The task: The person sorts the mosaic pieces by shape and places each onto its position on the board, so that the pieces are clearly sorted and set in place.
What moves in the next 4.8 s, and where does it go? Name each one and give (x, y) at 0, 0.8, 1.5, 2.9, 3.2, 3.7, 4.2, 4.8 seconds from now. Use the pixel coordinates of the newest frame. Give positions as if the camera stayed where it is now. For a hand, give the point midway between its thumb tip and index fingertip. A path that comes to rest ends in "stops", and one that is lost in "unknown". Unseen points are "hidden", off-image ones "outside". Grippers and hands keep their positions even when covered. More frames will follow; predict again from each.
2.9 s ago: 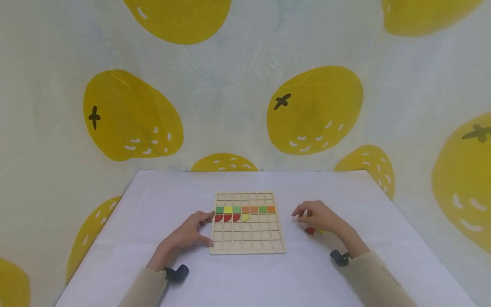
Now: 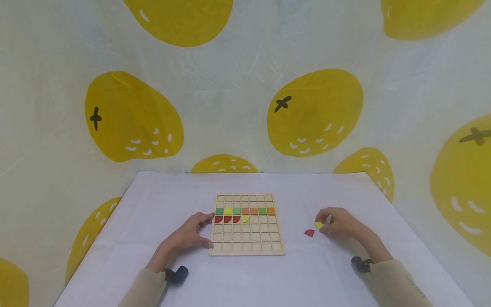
yellow quarter-circle mosaic piece: (318, 225) (317, 223) (311, 221) (292, 217) (287, 217) (279, 215) (271, 214) (266, 215)
right hand: (324, 229) (321, 226) (314, 225) (296, 220) (291, 219) (283, 218) (275, 217) (269, 219)

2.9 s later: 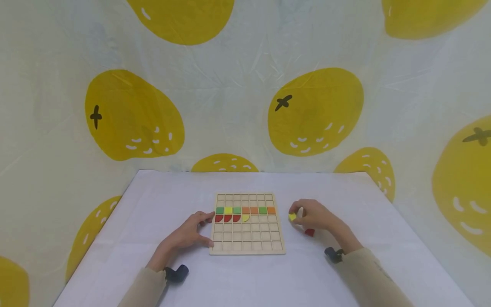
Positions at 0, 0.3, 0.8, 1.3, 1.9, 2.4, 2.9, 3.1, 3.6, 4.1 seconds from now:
yellow quarter-circle mosaic piece: (292, 217) (287, 216) (279, 214) (271, 214) (266, 215) (262, 215) (259, 216) stops
right hand: (296, 220) (291, 218) (283, 217) (276, 217) (269, 218) (265, 218) stops

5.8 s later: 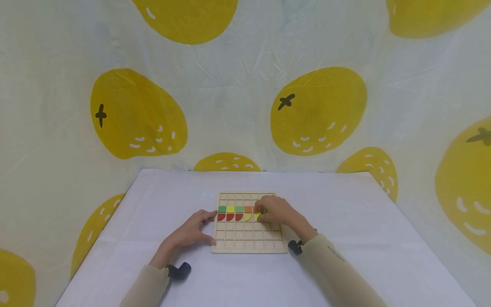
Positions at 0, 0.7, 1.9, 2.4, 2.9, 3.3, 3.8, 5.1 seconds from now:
right hand: (261, 219) (261, 219) (260, 218) (261, 218) (260, 218) (260, 218) (260, 218) (291, 220)

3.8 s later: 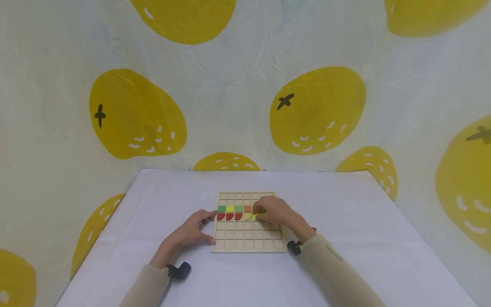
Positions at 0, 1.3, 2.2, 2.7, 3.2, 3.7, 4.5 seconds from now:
right hand: (259, 218) (290, 220) (314, 230) stops

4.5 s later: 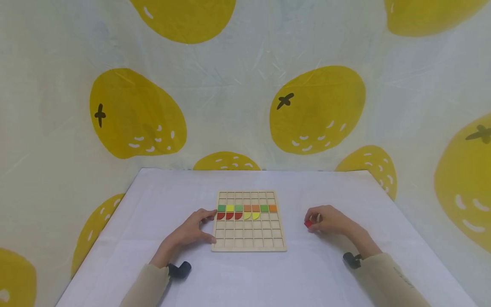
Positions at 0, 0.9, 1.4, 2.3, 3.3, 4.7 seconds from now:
red quarter-circle mosaic piece: (308, 224) (307, 226) (306, 222) (299, 219) (291, 215) (273, 213)
right hand: (312, 228) (312, 229) (310, 225) (303, 223) (296, 219) (277, 217)

